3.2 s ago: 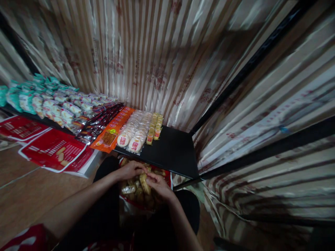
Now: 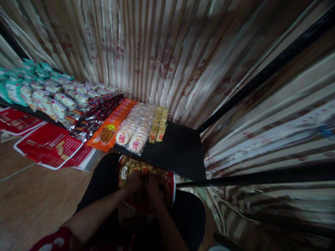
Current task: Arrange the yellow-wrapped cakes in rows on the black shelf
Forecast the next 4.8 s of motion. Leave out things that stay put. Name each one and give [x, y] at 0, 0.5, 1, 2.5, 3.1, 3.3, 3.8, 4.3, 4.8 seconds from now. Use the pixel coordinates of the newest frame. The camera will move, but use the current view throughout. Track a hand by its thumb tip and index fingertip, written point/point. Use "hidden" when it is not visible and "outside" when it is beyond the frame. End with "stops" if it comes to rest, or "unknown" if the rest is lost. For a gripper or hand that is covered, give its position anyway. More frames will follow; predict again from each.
yellow-wrapped cake: hidden hidden [147, 178] [162, 146] [160, 139] stops
right hand: [148, 177]/[144, 174] [148, 174]/[145, 171] [148, 180]/[144, 179] [163, 149]/[163, 147] [163, 143]/[163, 141] [162, 143]/[162, 143] [158, 149]/[157, 147] [143, 147]/[141, 142] [141, 151]/[139, 146]

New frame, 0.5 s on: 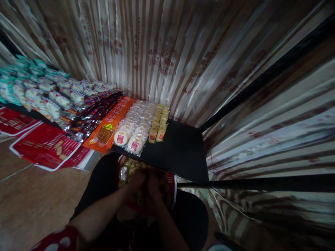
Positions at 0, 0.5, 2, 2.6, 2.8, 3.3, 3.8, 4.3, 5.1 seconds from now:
yellow-wrapped cake: hidden [146, 179] [162, 147] [160, 140] stops
right hand: [148, 175]/[145, 171] [148, 181]/[143, 180] [163, 149]/[163, 148] [163, 143]/[163, 141] [162, 143]/[162, 143] [158, 150]/[157, 148] [142, 148]/[140, 143] [140, 153]/[138, 147] [139, 156]/[135, 153]

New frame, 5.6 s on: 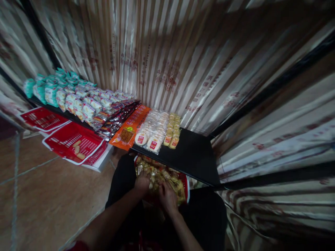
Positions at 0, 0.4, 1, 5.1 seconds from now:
left hand: [149, 185]/[150, 175] [146, 187]/[149, 179] [148, 193]/[148, 193] [199, 243]/[202, 247]
right hand: [162, 186]/[159, 185] [168, 203]/[167, 201] [170, 205]/[167, 201] [164, 176]/[160, 174]

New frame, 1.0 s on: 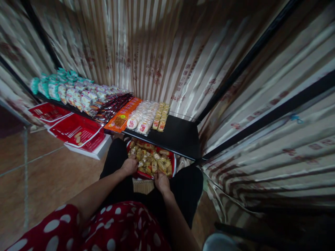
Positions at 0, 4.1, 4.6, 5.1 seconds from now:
left hand: [138, 165]/[138, 166] [169, 185]/[171, 189] [147, 163]/[149, 162] [147, 150]/[147, 152]
right hand: [156, 175]/[155, 173] [153, 154]/[150, 154] unknown

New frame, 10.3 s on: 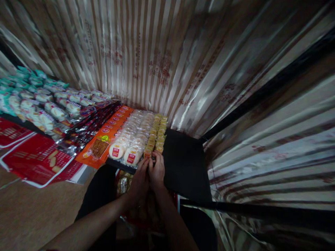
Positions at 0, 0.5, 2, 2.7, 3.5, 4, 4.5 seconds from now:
yellow-wrapped cake: hidden hidden [142, 193] [157, 158] stops
left hand: [146, 172]/[150, 161] [144, 182]/[151, 182] [135, 197]/[138, 197] [153, 174]/[158, 166] [139, 185]/[144, 187] [130, 192]/[131, 182] [130, 200]/[137, 188]
right hand: [152, 159]/[152, 154] [157, 178]/[155, 172] [143, 207]/[141, 193] [159, 164]/[161, 159] [160, 179]/[158, 172] [139, 193]/[138, 186] [147, 190]/[141, 189]

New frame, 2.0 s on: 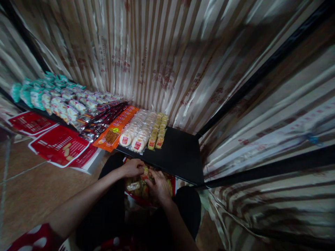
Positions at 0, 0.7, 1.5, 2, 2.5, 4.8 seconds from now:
yellow-wrapped cake: [146, 174] [159, 149] stops
left hand: [142, 171]/[144, 172] [156, 157]/[160, 151] [144, 166]/[148, 168] [135, 175]/[136, 169] [136, 180]/[142, 171] unknown
right hand: [148, 180]/[147, 171] [161, 150]/[162, 147] [161, 160]/[159, 156] [143, 177]/[142, 172] [151, 172]/[145, 173] unknown

